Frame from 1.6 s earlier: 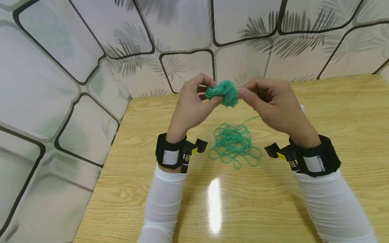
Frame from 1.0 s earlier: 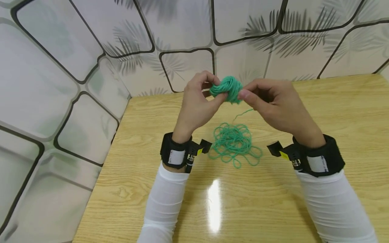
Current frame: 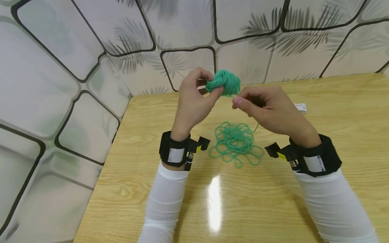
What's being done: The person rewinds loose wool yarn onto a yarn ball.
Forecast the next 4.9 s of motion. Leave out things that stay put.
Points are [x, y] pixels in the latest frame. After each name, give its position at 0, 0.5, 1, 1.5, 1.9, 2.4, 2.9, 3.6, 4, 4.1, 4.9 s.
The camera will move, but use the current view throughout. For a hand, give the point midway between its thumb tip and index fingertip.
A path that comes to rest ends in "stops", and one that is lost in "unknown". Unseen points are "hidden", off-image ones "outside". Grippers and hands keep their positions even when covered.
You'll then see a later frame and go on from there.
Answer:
green yarn ball: [224, 82] [222, 78] [222, 69] [226, 68] [239, 122] [243, 126] [231, 111] [237, 121] [218, 75] [231, 107] [239, 93]
left hand: [222, 87] [220, 84] [214, 77] [215, 78] [226, 105] [232, 111] [225, 103] [226, 107] [215, 84] [223, 100] [223, 92]
right hand: [237, 102] [237, 104] [239, 101] [240, 100] [246, 90] [248, 91] [240, 96] [250, 83] [240, 94] [249, 86] [245, 91]

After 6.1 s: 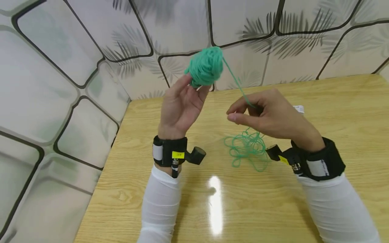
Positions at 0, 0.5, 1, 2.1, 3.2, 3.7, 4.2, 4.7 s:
green yarn ball: [205, 67] [230, 123] [205, 72] [211, 70] [148, 55] [137, 50] [213, 66] [243, 99]
left hand: [199, 71] [219, 110] [197, 77] [197, 76] [141, 69] [136, 68] [200, 80] [219, 101]
right hand: [233, 112] [245, 86] [223, 104] [234, 95] [240, 118] unknown

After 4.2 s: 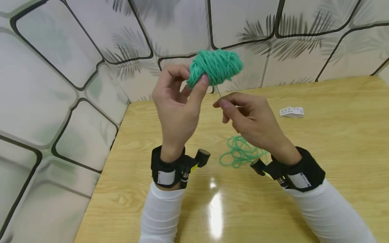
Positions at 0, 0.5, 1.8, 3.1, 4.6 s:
green yarn ball: [215, 68] [245, 100] [213, 75] [237, 113] [225, 71]
left hand: [201, 81] [221, 102] [210, 86] [218, 101] [208, 81]
right hand: [222, 105] [237, 103] [232, 107] unknown

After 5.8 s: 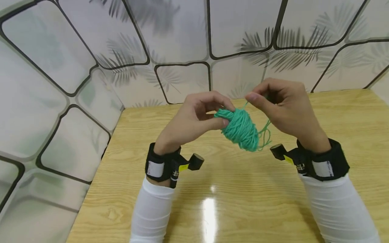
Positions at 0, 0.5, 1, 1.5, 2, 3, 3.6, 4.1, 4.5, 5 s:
green yarn ball: [239, 129] [227, 101] [221, 79] [232, 82] [244, 109] [246, 112] [227, 96] [235, 112] [221, 98] [222, 100]
left hand: [229, 109] [219, 98] [212, 88] [212, 92] [225, 106] [248, 115] [234, 94] [252, 116] [237, 99] [236, 97]
right hand: [247, 101] [245, 104] [238, 114] [241, 109] [249, 93] [239, 99] [240, 100] [237, 111] [236, 103] [240, 102]

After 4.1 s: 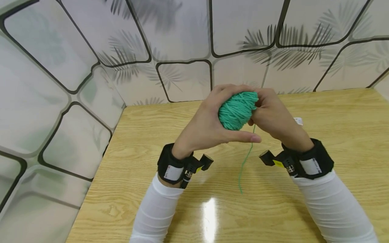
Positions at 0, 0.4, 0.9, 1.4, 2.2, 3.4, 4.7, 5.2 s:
green yarn ball: [237, 110] [224, 96] [224, 98] [230, 101] [227, 101] [230, 105] [241, 101] [233, 89]
left hand: [254, 114] [239, 97] [238, 95] [241, 100] [233, 97] [227, 92] [225, 99] [224, 96]
right hand: [239, 109] [238, 101] [242, 100] [241, 98] [241, 96] [251, 93] [245, 101] [245, 100]

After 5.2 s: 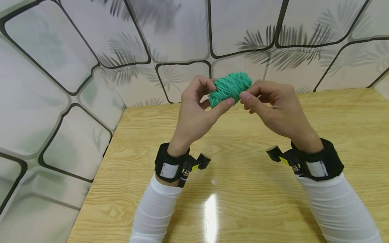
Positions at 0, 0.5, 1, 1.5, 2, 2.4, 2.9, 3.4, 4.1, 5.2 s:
green yarn ball: [230, 89] [227, 86] [218, 83] [213, 83] [213, 89] [216, 95] [228, 137] [226, 140] stops
white paper label band: hidden hidden [290, 125] [279, 121] [262, 106] [252, 97] [245, 100] [243, 98] [239, 100] [230, 96]
left hand: [223, 96] [220, 86] [215, 79] [212, 80] [217, 83] [223, 96] [228, 137] [232, 104] [228, 94] [233, 97]
right hand: [243, 101] [251, 93] [272, 114] [278, 119] [258, 106] [246, 94] [241, 94] [241, 94] [245, 94] [223, 133]

